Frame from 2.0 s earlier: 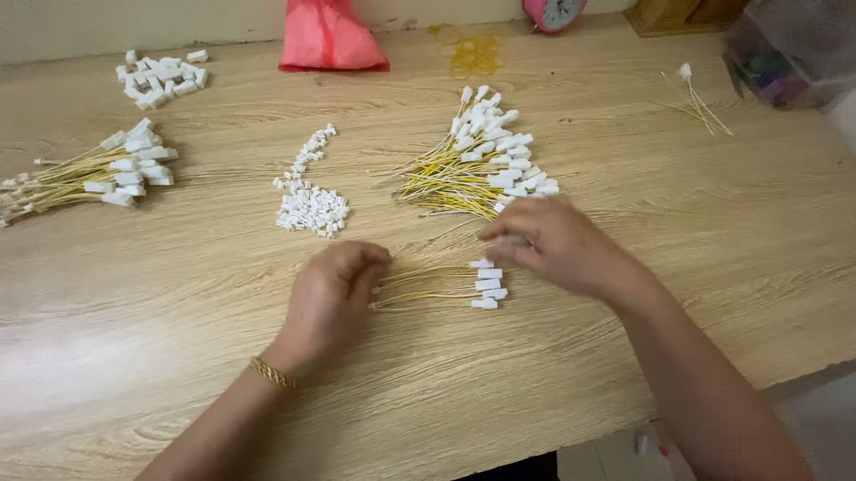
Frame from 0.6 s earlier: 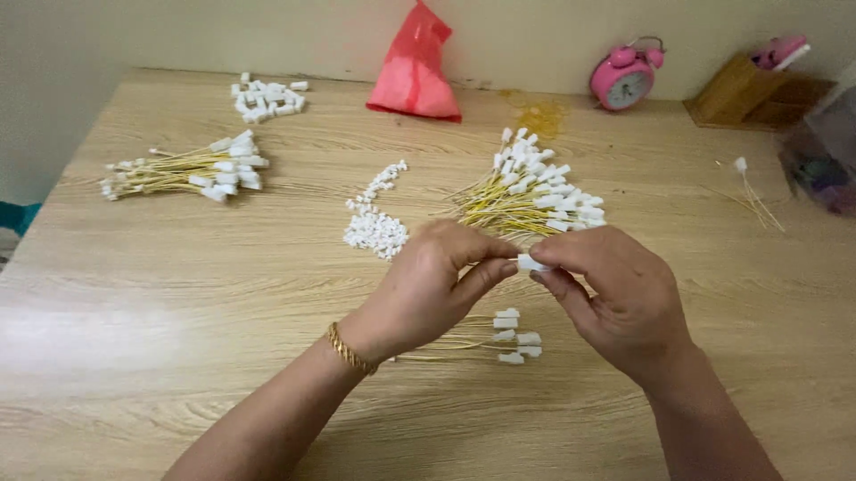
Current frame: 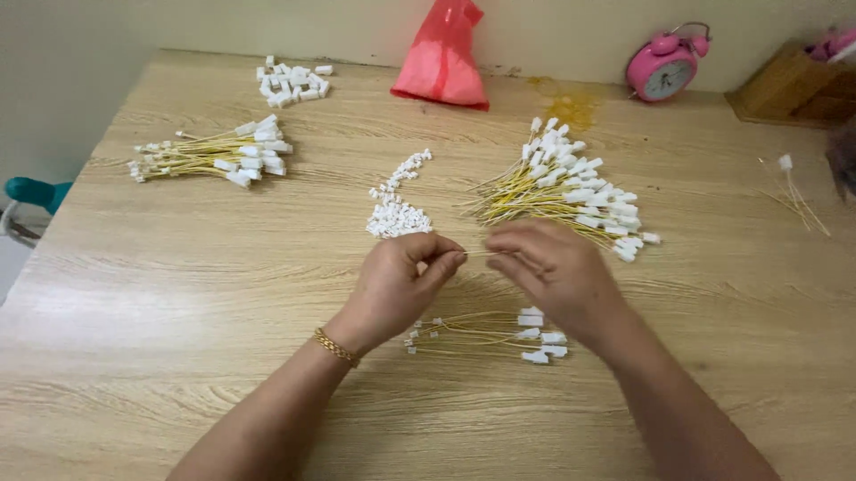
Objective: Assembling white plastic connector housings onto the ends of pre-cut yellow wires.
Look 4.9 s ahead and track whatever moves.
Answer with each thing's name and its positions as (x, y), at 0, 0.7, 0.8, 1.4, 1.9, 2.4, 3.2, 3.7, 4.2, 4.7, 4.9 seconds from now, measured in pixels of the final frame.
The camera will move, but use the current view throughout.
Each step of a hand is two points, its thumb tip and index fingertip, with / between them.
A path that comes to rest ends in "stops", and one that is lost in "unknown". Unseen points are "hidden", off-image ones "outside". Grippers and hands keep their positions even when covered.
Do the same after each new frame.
yellow wire with white connector: (481, 253) (471, 252) (472, 252) (506, 255) (505, 255) (498, 258) (494, 263) (495, 266) (493, 269) (495, 266) (484, 270)
small white connector housing: hidden hidden hidden hidden hidden (444, 252) (452, 258) (455, 262) stops
left hand: (461, 259)/(457, 257) (448, 257)/(455, 250) (449, 258)/(453, 253) (386, 231)/(383, 218) (408, 253)/(401, 252) (439, 255)/(446, 245) (440, 259)/(451, 249) (447, 262)/(454, 250) (449, 263)/(453, 251) (449, 263)/(453, 247) (445, 268)/(449, 255)
right hand: (490, 264)/(488, 245) (472, 259)/(469, 257) (470, 260)/(468, 256) (480, 255)/(483, 259) (478, 254)/(480, 258) (475, 260)/(476, 263) (472, 263)/(475, 264) (471, 268)/(477, 268) stops

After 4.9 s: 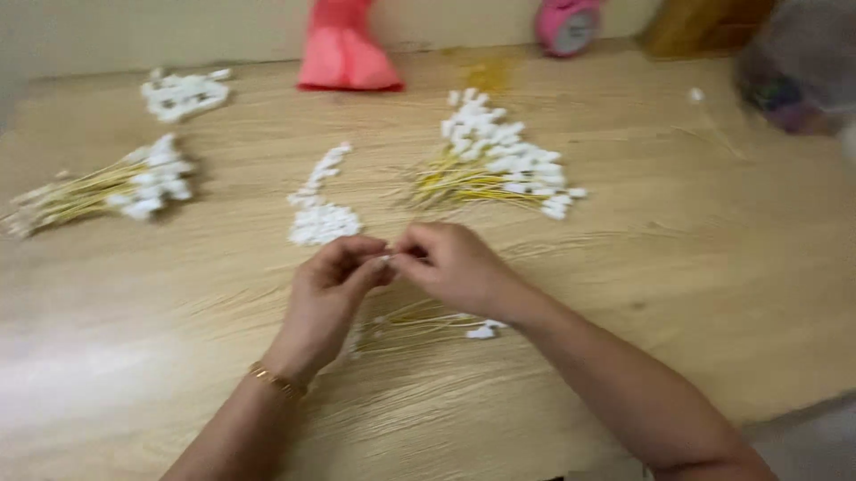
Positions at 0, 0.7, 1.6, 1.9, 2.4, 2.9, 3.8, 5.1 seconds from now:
yellow wire with white connector: (417, 258) (429, 290) (412, 308) stops
yellow wire with white connector: hidden (505, 204) (450, 232) (414, 242) (401, 239) (403, 242) (412, 241) (429, 235)
small white connector housing: (387, 258) hidden (360, 303) stops
left hand: (377, 262)/(380, 249) (391, 293)/(386, 277) (382, 256)/(387, 259) (383, 252)/(385, 256) (362, 245)/(375, 237) (375, 253)/(379, 250) (374, 255)/(383, 241) (351, 248)/(348, 233)
right hand: (398, 259)/(403, 260) (546, 221)/(554, 215) (514, 233)/(519, 230) (437, 246)/(434, 228) (397, 246)/(397, 241) (397, 249)/(397, 249) (401, 243)/(401, 247) (402, 241)/(409, 242)

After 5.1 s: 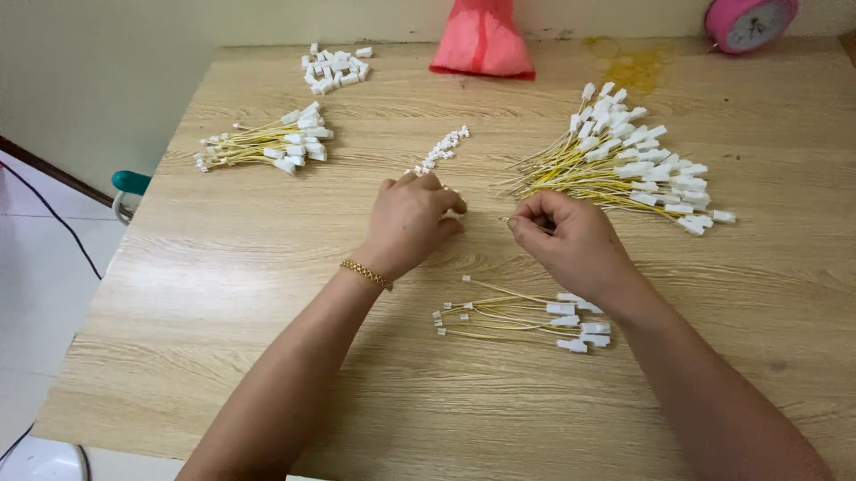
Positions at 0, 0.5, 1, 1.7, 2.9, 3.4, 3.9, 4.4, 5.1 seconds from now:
yellow wire with white connector: (540, 223) (541, 226) (536, 235) (534, 236) (533, 238) (532, 243) (531, 244) (525, 243) (527, 281)
left hand: (458, 224)/(458, 209) (463, 216)/(460, 211) (471, 231)/(483, 220) (472, 233)/(482, 223) (471, 230)/(483, 221) (474, 233)/(487, 225) (479, 237)/(491, 229) (480, 237)/(490, 231) (486, 271)/(482, 266)
right hand: (512, 224)/(518, 226) (513, 228)/(516, 233) (506, 235)/(506, 238) (506, 232)/(508, 235) (505, 236)/(507, 238) (501, 242)/(507, 238) (504, 241)/(508, 240) (505, 240)/(505, 244) (701, 214)/(709, 204)

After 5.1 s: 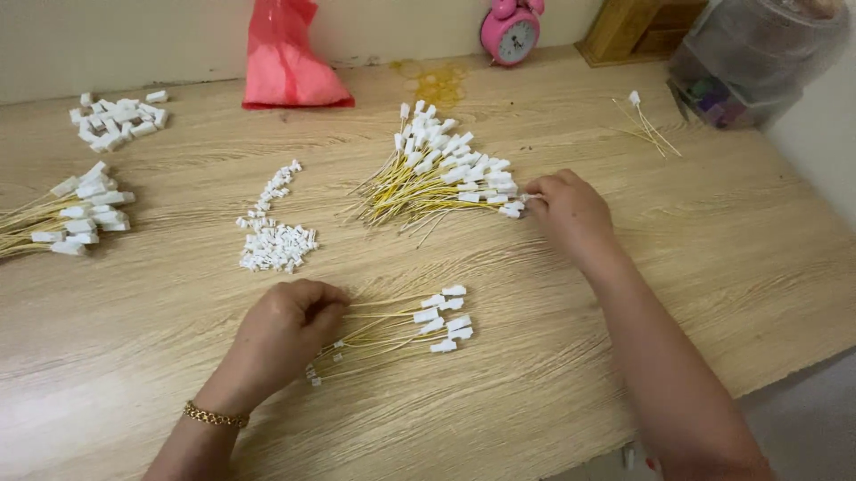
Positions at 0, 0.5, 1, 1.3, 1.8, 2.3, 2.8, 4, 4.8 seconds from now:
yellow wire with white connector: (479, 203) (469, 192) (408, 240) (385, 253) (349, 262) (358, 264) (368, 266) (389, 242) (383, 253)
left hand: (347, 311)/(343, 306) (402, 272)/(382, 215) (355, 275)/(359, 264) (327, 280)/(332, 275) (328, 281)/(328, 269) (326, 278)/(330, 274) (331, 276)/(333, 278) (312, 249)/(296, 227) (307, 259)/(324, 247)
right hand: (525, 203)/(529, 193) (524, 190)/(527, 173) (460, 235)/(455, 213) (408, 252)/(400, 224) (338, 274)/(343, 265) (349, 272)/(351, 270) (350, 274)/(347, 267) (362, 248)/(366, 250) (357, 260)/(359, 262)

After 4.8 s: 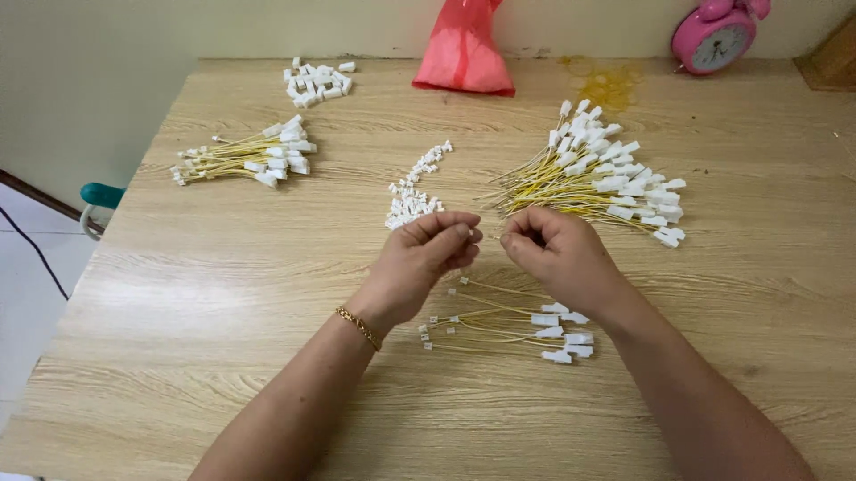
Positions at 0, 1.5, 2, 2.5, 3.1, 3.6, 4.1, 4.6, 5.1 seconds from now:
yellow wire with white connector: (532, 240) (527, 249) (524, 253) (515, 289) (539, 291) (538, 292) (538, 292) hidden hidden
yellow wire with white connector: hidden hidden hidden hidden (599, 227) (585, 224) (547, 238) (508, 242) (502, 240)
small white connector housing: (472, 232) (484, 242) (486, 249) hidden hidden hidden hidden hidden hidden
left hand: (461, 229)/(475, 222) (470, 241)/(483, 235) (474, 245)/(485, 241) (473, 262)/(482, 258) (490, 297)/(492, 279) (547, 248)/(546, 217) (480, 251)/(481, 251) (480, 250)/(483, 250) (477, 244)/(482, 243)
right hand: (506, 241)/(506, 244) (501, 249)/(505, 252) (498, 253)/(504, 255) (507, 250)/(510, 252) (650, 248)/(660, 233) (644, 238)/(658, 212) (612, 244)/(618, 226) (495, 248)/(494, 239) (493, 246)/(492, 243)

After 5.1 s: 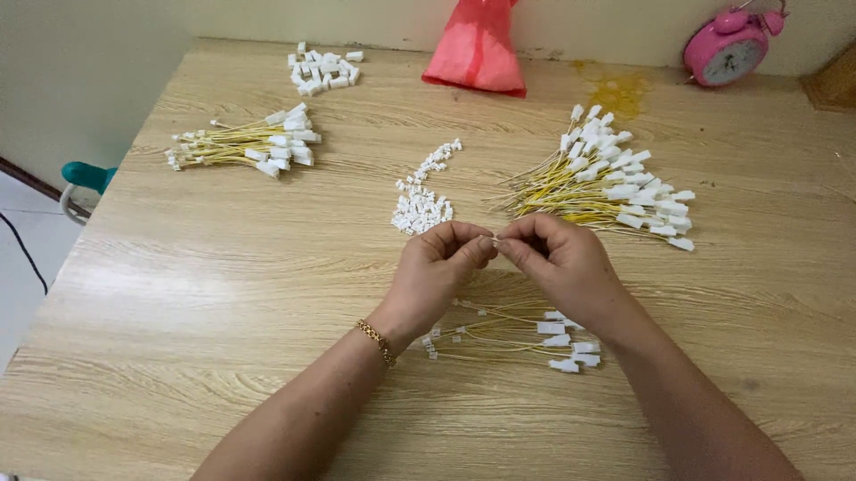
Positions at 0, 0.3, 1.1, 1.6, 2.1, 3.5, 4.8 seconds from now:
yellow wire with white connector: (511, 240) (511, 241) (533, 247) (538, 242) (539, 239) (528, 250) (524, 256)
left hand: (486, 243)/(490, 242) (483, 243)/(491, 240) (481, 244)/(485, 228) (450, 202)/(445, 197) (464, 220)/(465, 215) (476, 249)/(485, 242) (475, 254)/(483, 244)

